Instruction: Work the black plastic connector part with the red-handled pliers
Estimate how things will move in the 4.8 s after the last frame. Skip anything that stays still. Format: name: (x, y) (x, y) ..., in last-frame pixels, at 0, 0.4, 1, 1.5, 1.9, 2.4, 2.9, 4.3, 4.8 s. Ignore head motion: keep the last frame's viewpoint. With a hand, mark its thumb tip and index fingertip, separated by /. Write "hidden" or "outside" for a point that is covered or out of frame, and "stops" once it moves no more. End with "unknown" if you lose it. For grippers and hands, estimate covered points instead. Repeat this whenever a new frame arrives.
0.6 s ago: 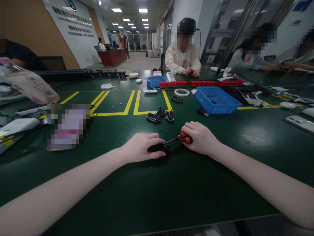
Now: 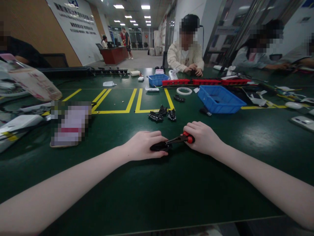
left hand: (166, 154)/(168, 143) (166, 153)/(172, 139) (166, 153)/(171, 141) (166, 153)/(172, 141) (166, 152)/(170, 138) (166, 153)/(169, 139) (166, 151)/(169, 138) (166, 153)/(175, 137) (166, 153)/(173, 133)

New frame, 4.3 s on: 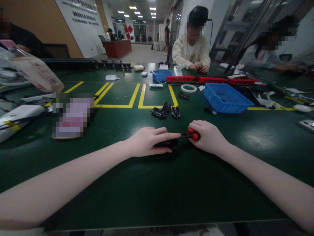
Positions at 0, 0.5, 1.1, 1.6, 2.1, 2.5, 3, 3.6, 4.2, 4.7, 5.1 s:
left hand: (169, 151)/(179, 135) (169, 150)/(177, 130) (170, 153)/(177, 133) (170, 152)/(177, 132) (170, 152)/(176, 136) (170, 153)/(174, 140) (170, 152)/(177, 136) stops

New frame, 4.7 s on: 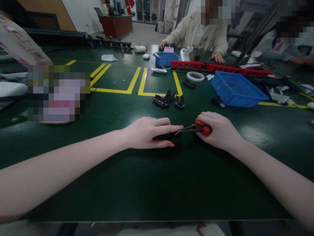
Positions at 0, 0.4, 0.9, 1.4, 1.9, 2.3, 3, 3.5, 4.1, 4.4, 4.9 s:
red-handled pliers: (198, 128) (198, 128) (195, 130) (194, 130) (199, 119) (201, 123) (217, 114) stops
black plastic connector part: (168, 136) (168, 136) (167, 138) (166, 137) (165, 138) (164, 123) (161, 121) (159, 118) (164, 126) stops
left hand: (172, 145)/(181, 128) (172, 145)/(181, 128) (170, 146)/(176, 136) (172, 146)/(178, 134) (171, 151)/(174, 135) (162, 125)/(171, 121) (165, 125)/(164, 114) (161, 121)/(163, 114) (166, 132)/(171, 122) (166, 131)/(171, 121) (167, 131)/(171, 115)
right hand: (197, 129)/(200, 129) (198, 129)/(200, 129) (195, 128)/(197, 128) (195, 128)/(196, 128) (189, 126)/(198, 118) (191, 128)/(189, 119) (178, 139)/(169, 133) (156, 140)/(155, 141) (177, 119)/(175, 119) (175, 117)/(171, 117) (173, 119)/(169, 118)

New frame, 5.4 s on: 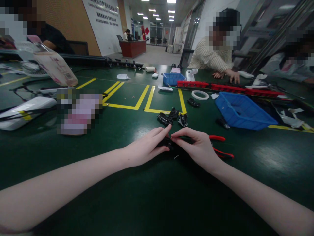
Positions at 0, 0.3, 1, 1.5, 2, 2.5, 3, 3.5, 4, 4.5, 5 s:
left hand: (167, 147)/(175, 125) (168, 148)/(176, 127) (168, 149)/(178, 128) (169, 148)/(178, 127) (168, 148)/(179, 127) (168, 151)/(180, 125) (168, 148)/(180, 125) (168, 148)/(181, 128) (165, 152)/(176, 135) (167, 153)/(178, 138) (167, 153)/(176, 138)
right hand: (174, 139)/(171, 137) (173, 142)/(170, 140) (174, 145)/(171, 146) (177, 143)/(172, 144) (178, 143)/(172, 143) (182, 151)/(174, 150) (181, 147)/(171, 143) (177, 146)/(167, 140) (175, 147)/(166, 145) (174, 148)/(168, 146) (175, 148)/(170, 148)

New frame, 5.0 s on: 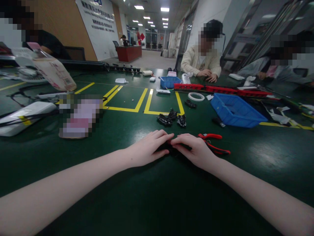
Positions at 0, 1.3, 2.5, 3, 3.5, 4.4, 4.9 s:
red-handled pliers: (204, 140) (199, 146) (203, 146) (200, 148) (199, 149) (196, 150) (197, 152)
left hand: (168, 152)/(176, 137) (172, 153)/(171, 146) (172, 154)/(173, 146) (171, 156)/(172, 148) (172, 156)/(172, 147) (174, 160)/(171, 149) (173, 161)/(170, 150)
right hand: (175, 147)/(171, 147) (196, 151)/(199, 144) (207, 144)/(202, 142) (205, 146)/(202, 144) (204, 145)/(200, 145) (201, 146)/(198, 148) (193, 158)/(197, 151)

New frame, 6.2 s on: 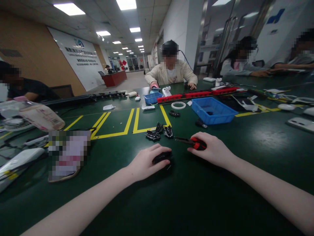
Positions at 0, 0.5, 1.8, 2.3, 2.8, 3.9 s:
red-handled pliers: (194, 143) (190, 144) (187, 142) (192, 143) (192, 147) (190, 149)
left hand: (168, 162)/(172, 152) (170, 160)/(172, 154) (166, 151)/(166, 156) (166, 151)/(167, 153) (170, 164)/(169, 156) (171, 161)/(167, 157)
right hand: (189, 149)/(191, 143) (188, 152)/(186, 139) (188, 148)/(190, 136) (195, 146)/(192, 137) (196, 150)/(191, 140) (191, 157)/(189, 144)

